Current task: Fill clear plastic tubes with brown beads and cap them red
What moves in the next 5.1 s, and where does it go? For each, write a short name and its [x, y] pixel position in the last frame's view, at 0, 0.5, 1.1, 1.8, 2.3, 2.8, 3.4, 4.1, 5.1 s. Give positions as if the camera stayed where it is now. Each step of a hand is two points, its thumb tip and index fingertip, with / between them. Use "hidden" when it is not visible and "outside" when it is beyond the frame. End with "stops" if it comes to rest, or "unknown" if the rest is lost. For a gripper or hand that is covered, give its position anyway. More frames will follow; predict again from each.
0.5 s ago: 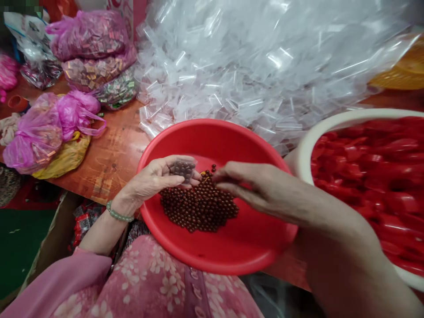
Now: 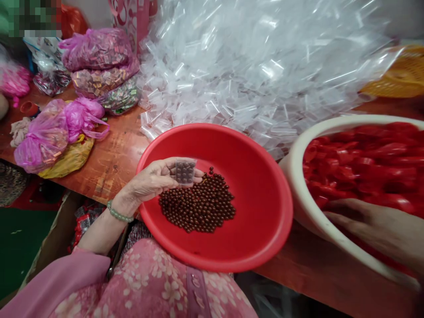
clear plastic tube of brown beads: [185, 172] [190, 171] [200, 185] [188, 171] [189, 177] [199, 187] [204, 191] [201, 190] [197, 193]
red plastic cap: hidden hidden [249, 175] [220, 182] [239, 179] [210, 173] [210, 175] [209, 180] [202, 181]
left hand: [187, 186]/[198, 165] [206, 184]/[205, 171] [230, 196]/[215, 186] [215, 176]/[207, 172] [213, 181]/[209, 180] [238, 204]/[217, 197] [235, 200]/[216, 205] [232, 202]/[207, 205] [199, 168]/[202, 187]

